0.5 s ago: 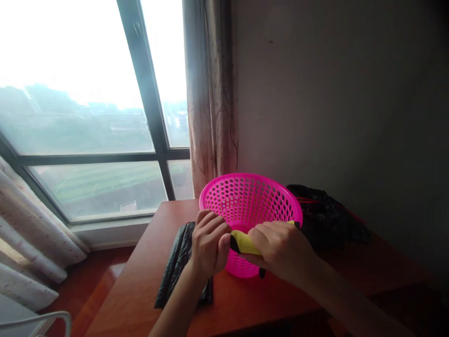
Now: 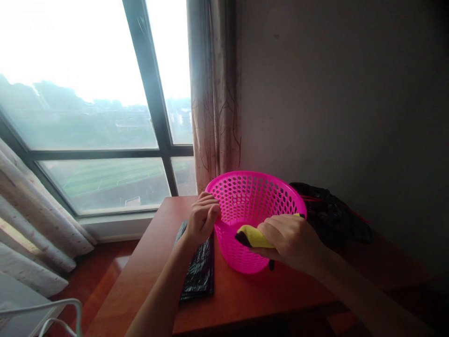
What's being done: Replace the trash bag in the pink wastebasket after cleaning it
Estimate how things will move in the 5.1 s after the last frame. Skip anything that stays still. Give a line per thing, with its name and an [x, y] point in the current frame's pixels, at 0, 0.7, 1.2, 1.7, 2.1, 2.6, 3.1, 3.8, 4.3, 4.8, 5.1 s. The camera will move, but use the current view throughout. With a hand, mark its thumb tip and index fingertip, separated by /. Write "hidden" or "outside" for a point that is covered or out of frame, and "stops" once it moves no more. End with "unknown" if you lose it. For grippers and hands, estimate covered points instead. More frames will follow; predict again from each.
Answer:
left hand: [217, 206]/[215, 225] [208, 203]/[220, 211] [247, 238]/[253, 236] [252, 240]/[241, 246] [240, 233]/[234, 246] [201, 204]/[202, 224] [209, 213]/[219, 218] [235, 241]/[239, 249] [220, 213]/[220, 229] [203, 199]/[202, 216] [216, 218]/[217, 225]

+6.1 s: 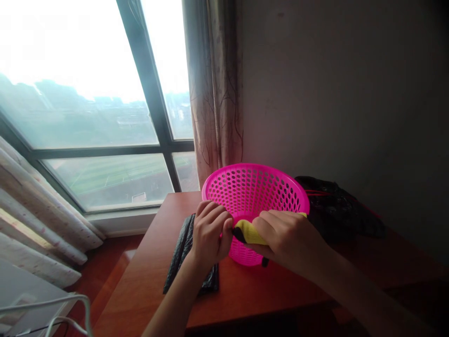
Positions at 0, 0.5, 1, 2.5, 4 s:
pink perforated wastebasket: [253, 210] [253, 215] [251, 214] [260, 220] [255, 212]
yellow and black cleaning cloth: [257, 231] [268, 242] [266, 237] [282, 245] [274, 256]
left hand: [228, 221]/[230, 231] [213, 211]/[213, 228] [205, 197]/[216, 207] [210, 208]/[214, 223] [209, 218]/[210, 236]
right hand: [245, 239]/[261, 234] [259, 254]/[271, 243] [253, 248]/[270, 238] [269, 256]/[282, 245] [265, 263]/[276, 256]

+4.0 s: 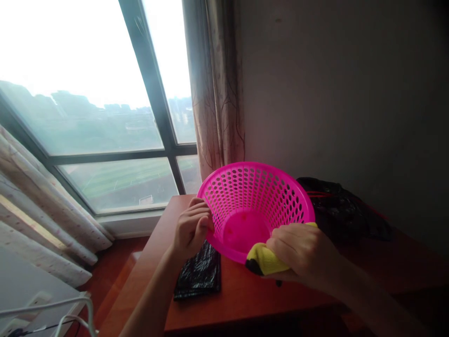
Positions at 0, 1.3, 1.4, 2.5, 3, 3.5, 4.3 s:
pink perforated wastebasket: [253, 213] [249, 212] [247, 212] [259, 212] [249, 213] [257, 213] [266, 224]
yellow and black cleaning cloth: [272, 256] [270, 252] [277, 246] [249, 272] [255, 270] [255, 272] [263, 253]
left hand: [208, 219]/[210, 237] [211, 209]/[205, 227] unknown
right hand: [263, 263]/[274, 256] [262, 264]/[271, 248] [266, 261]/[272, 242] [245, 266]/[242, 258] [269, 290]/[245, 259] [269, 291]/[245, 260] [274, 269]/[249, 260]

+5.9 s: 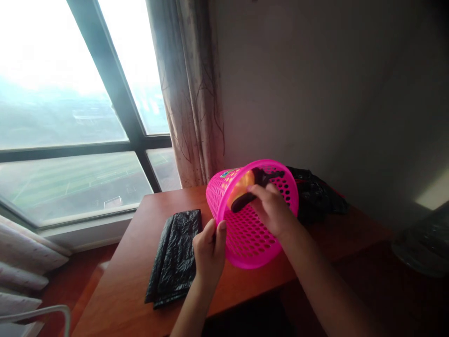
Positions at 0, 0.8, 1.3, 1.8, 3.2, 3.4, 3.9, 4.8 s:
pink perforated wastebasket: [253, 212] [251, 210] [251, 208] [255, 213] [255, 206] [262, 200] [232, 180] [238, 188]
yellow and black cleaning cloth: [248, 186] [248, 177] [236, 235] [249, 187] [244, 175] [239, 182] [241, 195] [250, 232]
left hand: [222, 224]/[218, 245] [217, 210]/[211, 230] [226, 216]/[220, 238] [227, 223]/[220, 243] [228, 213]/[221, 237] [226, 203]/[224, 223] [204, 180]/[205, 189] [200, 183]/[202, 199]
right hand: [249, 189]/[246, 185] [250, 178]/[246, 169] [234, 244]/[225, 246] [245, 193]/[244, 186] [241, 169]/[245, 169] [239, 182]/[238, 180] [258, 208]/[237, 201] [247, 240]/[246, 233]

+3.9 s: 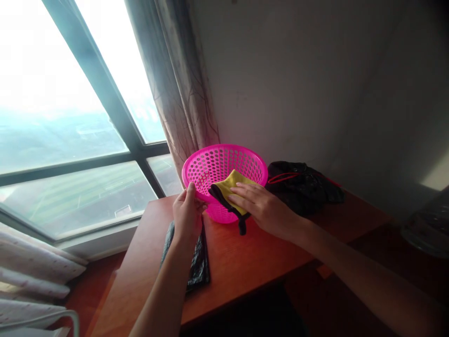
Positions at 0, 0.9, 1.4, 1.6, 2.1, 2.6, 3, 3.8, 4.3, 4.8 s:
pink perforated wastebasket: [224, 181] [231, 188] [231, 185] [229, 184] [226, 184] [227, 188] [227, 188] [226, 187] [223, 189] [222, 189]
yellow and black cleaning cloth: [233, 194] [249, 228] [259, 197] [249, 201] [249, 211] [253, 204] [251, 223] [259, 193] [253, 211] [252, 208]
left hand: [198, 183]/[199, 192] [194, 186]/[198, 201] [247, 189]/[243, 185] [246, 191]/[242, 190] [240, 191]/[238, 189] [237, 198]/[236, 196] [229, 199]/[232, 196] [257, 189]/[250, 189] [242, 199]/[244, 194] [233, 205]/[238, 199]
right hand: [250, 205]/[228, 200] [247, 236]/[245, 230] [262, 194]/[264, 185] [255, 197]/[252, 192] [250, 206]/[249, 203] [259, 198]/[258, 193] [254, 216]/[252, 214] [262, 187]/[259, 184] [256, 202]/[253, 202] [253, 204]/[251, 205]

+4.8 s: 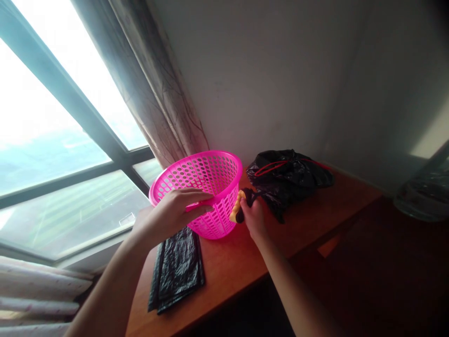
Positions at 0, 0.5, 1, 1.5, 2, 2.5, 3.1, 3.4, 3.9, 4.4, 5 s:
pink perforated wastebasket: [201, 192] [210, 192] [216, 191] [214, 190] [215, 193] [214, 192] [212, 192] [210, 191] [210, 192] [214, 191] [207, 193]
yellow and black cleaning cloth: [241, 205] [248, 210] [251, 200] [248, 221] [247, 199] [248, 224] [247, 194] [245, 219] [247, 201] [249, 226] [243, 199]
left hand: [211, 209]/[217, 201] [200, 213]/[209, 207] [191, 210]/[199, 206] [175, 200]/[189, 197] [164, 194]/[179, 194] [162, 195]/[182, 177] [235, 199]/[237, 193] [233, 199]/[239, 191] [217, 207]/[230, 195] [200, 210]/[214, 203] [172, 210]/[180, 205]
right hand: [241, 201]/[240, 202] [249, 199]/[247, 198] [257, 188]/[256, 181] [250, 213]/[250, 211] [253, 191]/[254, 181] [249, 220]/[251, 213] [250, 187]/[251, 179] [245, 212]/[246, 207] [250, 190]/[252, 184] [249, 217]/[251, 216] [247, 190]/[249, 181]

